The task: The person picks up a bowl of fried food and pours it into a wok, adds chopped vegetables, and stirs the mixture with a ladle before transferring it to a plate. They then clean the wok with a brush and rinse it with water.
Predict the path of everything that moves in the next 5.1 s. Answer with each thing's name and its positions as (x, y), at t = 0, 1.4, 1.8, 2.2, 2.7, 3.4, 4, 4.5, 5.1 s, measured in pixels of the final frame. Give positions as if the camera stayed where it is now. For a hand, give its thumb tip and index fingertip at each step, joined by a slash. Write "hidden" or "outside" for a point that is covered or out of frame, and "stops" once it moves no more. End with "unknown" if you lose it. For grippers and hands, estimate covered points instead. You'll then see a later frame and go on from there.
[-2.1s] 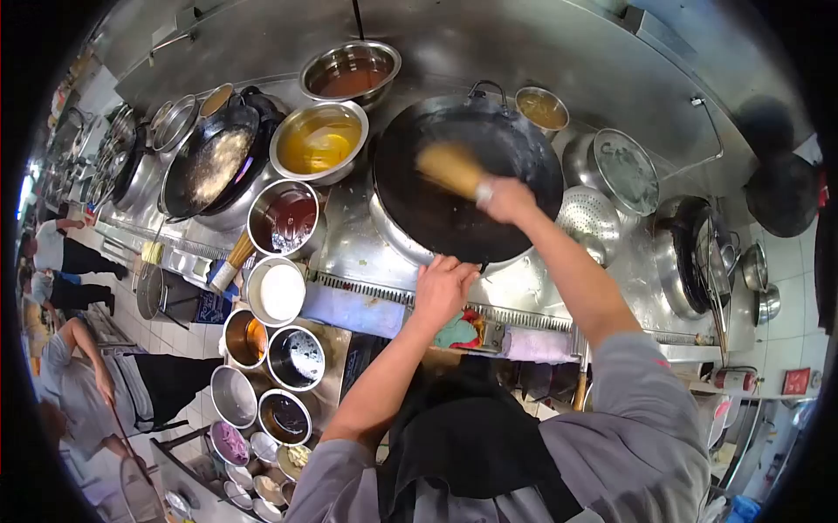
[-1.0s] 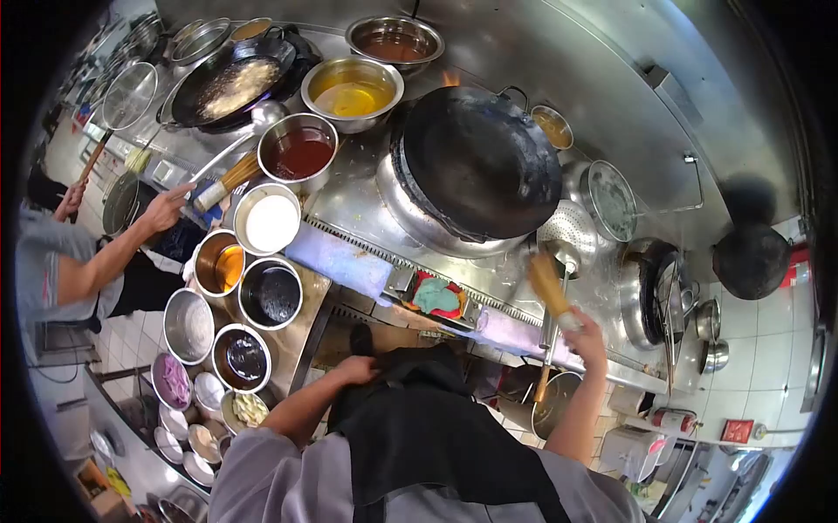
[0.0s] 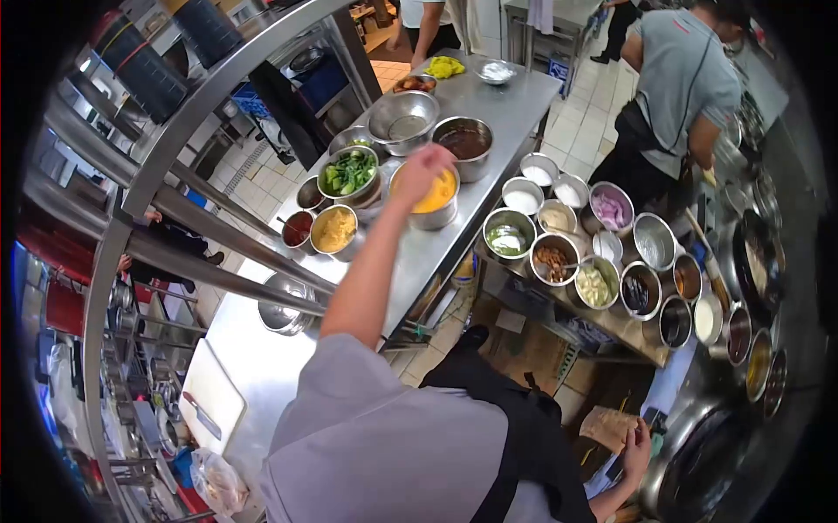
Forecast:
small steel bowl: (415, 86) (420, 83) (445, 90) (467, 97) (491, 92) (504, 95) (626, 225) (656, 419) (660, 395)
fried meat pieces with chopped vegetables: (415, 86) (420, 82) (441, 88) (463, 97) (491, 89) (504, 94) (629, 226) (653, 419) (650, 394)
left hand: (448, 159)/(452, 160) (441, 101)/(437, 97) (467, 99)/(468, 99) (494, 111)/(495, 115) (482, 110)/(482, 109) (482, 93)/(479, 95) (598, 193)/(594, 190) (642, 377)/(641, 376) (633, 369)/(635, 369)
right hand: (633, 428)/(641, 417) (600, 401)/(596, 403) (607, 392)/(603, 396) (606, 392)/(602, 397) (571, 407)/(568, 413) (546, 444)/(541, 447) (506, 456)/(507, 451) outside outside

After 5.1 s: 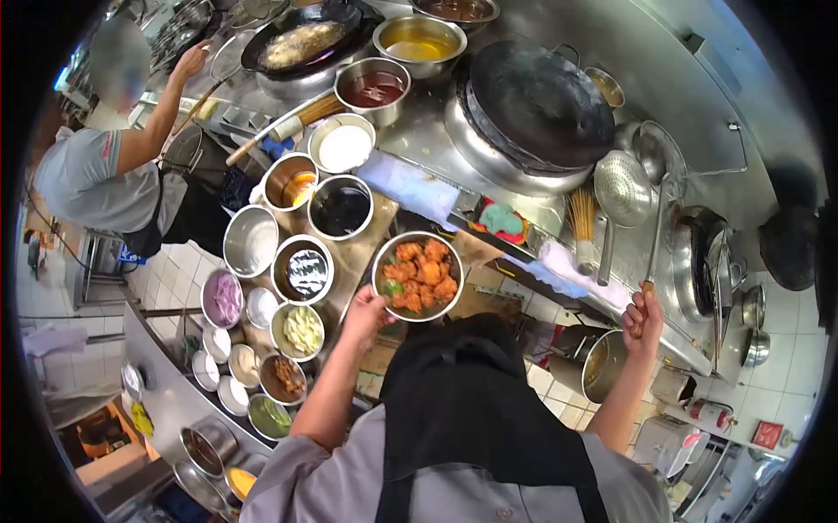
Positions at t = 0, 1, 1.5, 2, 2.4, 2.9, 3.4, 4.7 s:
small steel bowl: (418, 276) (378, 277) (419, 237) (525, 111) (546, 90) (594, 14) hidden (362, 402)
long steel ladle with wooden handle: (656, 222) (427, 66) (567, 142) (613, 184) (611, 191) (620, 191) (615, 185) (491, 121)
fried meat pieces with chopped vegetables: (419, 276) (409, 266) (423, 235) (467, 118) (516, 99) (544, 122) stops
left hand: (387, 296)/(387, 295) (366, 298)/(364, 300) (388, 258)/(386, 261) (462, 127)/(458, 131) (520, 82)/(517, 78) (570, 8)/(573, 1) outside (369, 418)/(362, 410)
right hand: (640, 290)/(635, 285) (436, 88)/(439, 91) (578, 213)/(583, 195) (626, 282)/(628, 260) (617, 280)/(623, 259) (616, 280)/(625, 259) (613, 278)/(622, 257) (586, 215)/(567, 192)

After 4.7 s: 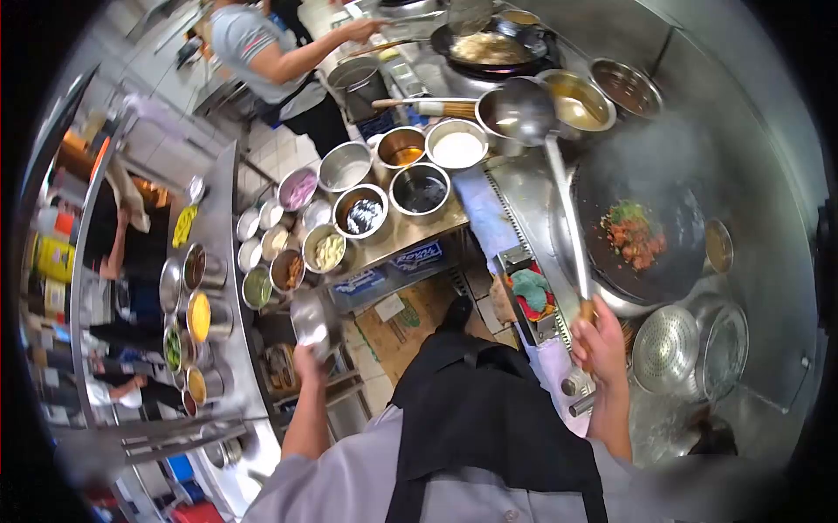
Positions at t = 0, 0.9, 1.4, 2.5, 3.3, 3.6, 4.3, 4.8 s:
large black wok: (639, 225) (639, 225) (639, 225) (639, 225) (614, 237) (605, 238) (633, 230) (609, 225)
small steel bowl: (314, 320) (278, 503) hidden hidden hidden hidden hidden hidden
long steel ladle with wooden handle: (560, 190) (418, 178) (471, 178) (649, 268) (589, 335) (631, 265) (640, 261) (586, 330)
green cloth: (529, 288) hidden hidden (569, 243) (548, 271) (526, 280) (550, 270) (542, 256)
fried meat pieces with chopped vegetables: (632, 235) (632, 235) (632, 235) (632, 235) (614, 239) (662, 200) (653, 210) (604, 224)
left hand: (313, 343)/(316, 335) (272, 410)/(282, 402) (366, 327)/(370, 330) (580, 216)/(578, 248) (563, 269)/(560, 277) (548, 281)/(546, 285) (562, 273)/(558, 279) (565, 255)/(560, 266)
right hand: (578, 319)/(581, 291) (441, 229)/(437, 234) (512, 222)/(494, 220) (601, 311)/(617, 307) (539, 470)/(575, 439) (589, 349)/(619, 332) (595, 347)/(621, 330) (554, 452)/(584, 426)

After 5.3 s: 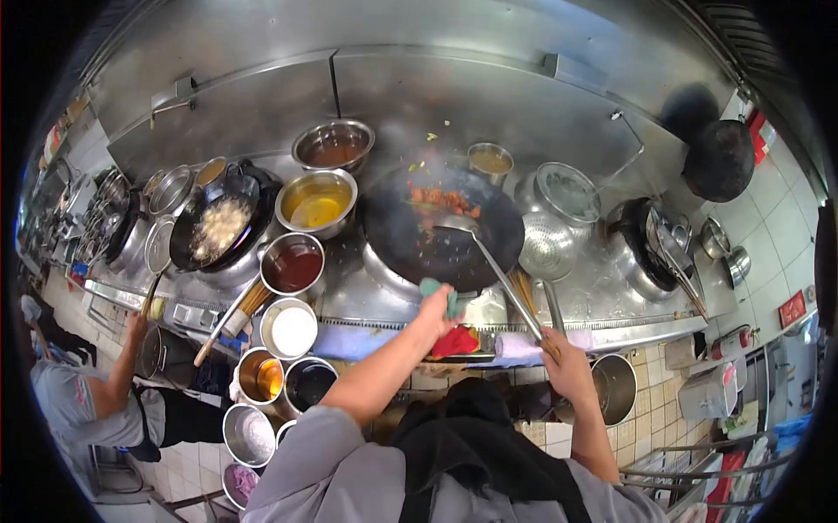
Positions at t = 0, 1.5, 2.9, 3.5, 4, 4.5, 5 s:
large black wok: (443, 228) (444, 223) (451, 244) (481, 264) (456, 235) (455, 236) (460, 242)
long steel ladle with wooden handle: (500, 275) (503, 277) (506, 254) (529, 296) (531, 293) (508, 296) (489, 327)
green cloth: (441, 295) (443, 289) (453, 324) (472, 339) (457, 305) (451, 316) (437, 329)
fried meat pieces with chopped vegetables: (443, 203) (434, 220) (435, 203) (476, 255) (470, 236) (472, 246) (474, 257)
left hand: (451, 288)/(453, 292) (451, 283)/(454, 287) (462, 313)/(466, 316) (479, 325)/(479, 327) (467, 299)/(468, 302) (460, 305)/(461, 308) (449, 324)/(449, 323)
right hand: (544, 354)/(546, 327) (570, 359)/(567, 329) (559, 313)/(556, 292) (569, 309)/(559, 314) (577, 332)/(568, 328) (544, 345)/(536, 337) (499, 387)/(495, 384)

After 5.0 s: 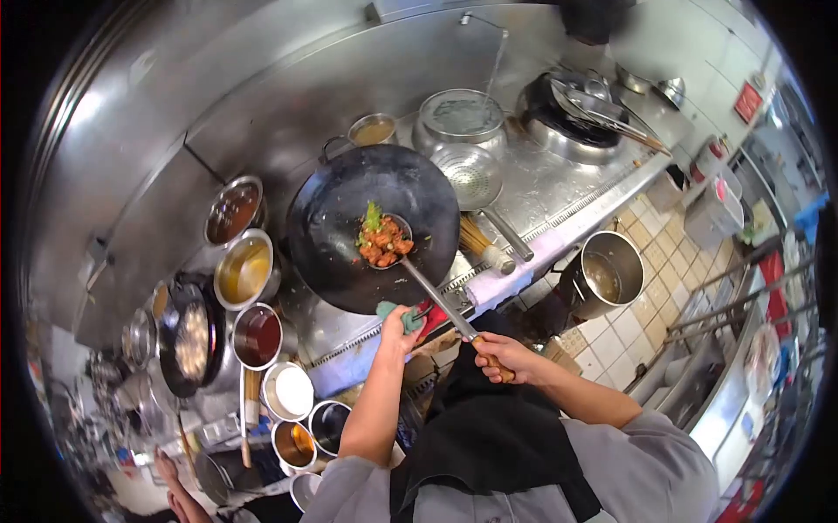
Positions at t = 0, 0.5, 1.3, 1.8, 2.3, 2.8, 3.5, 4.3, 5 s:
large black wok: (373, 229) (407, 233) (705, 336) (694, 384) (679, 408) (660, 388) (653, 387) (660, 383) (664, 381)
long steel ladle with wooden handle: (433, 294) (481, 293) (701, 405) (689, 431) (691, 480) (664, 515) (661, 512) (684, 505) (640, 441)
green cloth: (402, 316) (416, 329) (649, 391) (639, 396) (631, 408) (613, 381) (606, 381) (621, 380) (623, 384)
fried meat pieces with chopped vegetables: (384, 239) (407, 207) (681, 313) (699, 364) (712, 429) (695, 491) (685, 485) stops
left hand: (410, 306)/(410, 305) (420, 315)/(420, 317) (658, 385)/(655, 391) (646, 402)/(641, 405) (639, 412)/(633, 414) (618, 388)/(614, 391) (613, 387)/(607, 390) (630, 383)/(625, 384) (629, 389)/(625, 389)
right hand: (477, 344)/(472, 343) (538, 372)/(520, 367) (685, 468)/(677, 458) (655, 496)/(652, 483) outside/(652, 513) outside outside outside (583, 489)/(587, 493)

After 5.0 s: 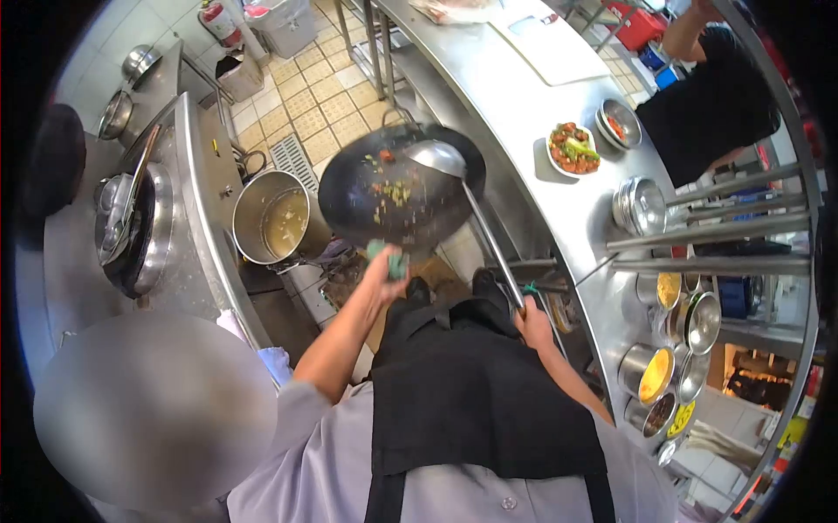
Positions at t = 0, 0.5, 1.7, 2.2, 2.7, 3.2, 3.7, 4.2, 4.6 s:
large black wok: (401, 187) (395, 192) (402, 242) (395, 223) (402, 93) outside outside outside outside
long steel ladle with wooden handle: (479, 220) (478, 207) (631, 209) (638, 201) (474, 171) (420, 39) (462, 38) (488, 52) (456, 64)
green cloth: (388, 259) (391, 261) (372, 301) (364, 293) (383, 216) (399, 100) (386, 72) (392, 69) (392, 65)
left hand: (396, 250)/(396, 254) (400, 250)/(402, 255) (379, 288)/(383, 293) (373, 282)/(375, 288) (391, 203)/(393, 207) (412, 98)/(407, 98) (399, 67)/(390, 66) (406, 65)/(401, 63) (404, 61)/(400, 61)
right hand: (518, 313)/(526, 307) (510, 280)/(510, 266) (628, 293)/(629, 269) (612, 294)/(627, 274) (522, 265)/(522, 268) (499, 141)/(494, 118) (498, 133)/(503, 110) (513, 138)/(520, 119) (518, 159)/(521, 134)

